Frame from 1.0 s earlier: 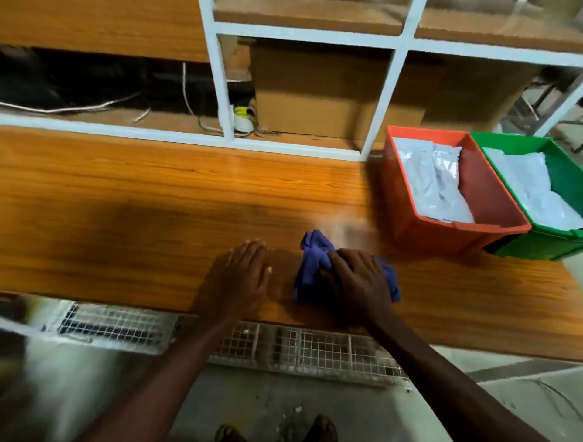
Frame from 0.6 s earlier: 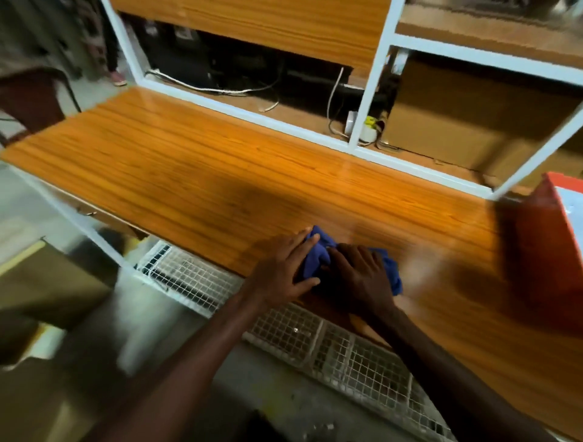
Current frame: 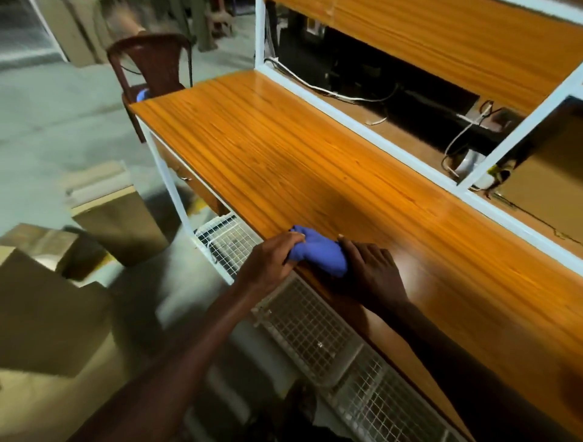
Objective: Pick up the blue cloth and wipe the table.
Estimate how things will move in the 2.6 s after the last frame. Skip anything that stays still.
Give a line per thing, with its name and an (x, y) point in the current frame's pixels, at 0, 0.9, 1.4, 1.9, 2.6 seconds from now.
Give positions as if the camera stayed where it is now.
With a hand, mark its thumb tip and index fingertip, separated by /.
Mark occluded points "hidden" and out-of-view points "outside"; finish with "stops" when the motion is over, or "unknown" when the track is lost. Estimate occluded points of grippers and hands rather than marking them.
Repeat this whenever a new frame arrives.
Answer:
blue cloth: (318, 252) (184, 193) (93, 164) (68, 151) (82, 177)
left hand: (297, 254)/(300, 237) (162, 209)/(154, 187) (84, 169)/(75, 160) (63, 156)/(57, 156) (73, 181)/(77, 186)
right hand: (331, 276)/(345, 237) (206, 205)/(197, 175) (122, 168)/(110, 149) (96, 158)/(82, 145) (97, 175)/(92, 176)

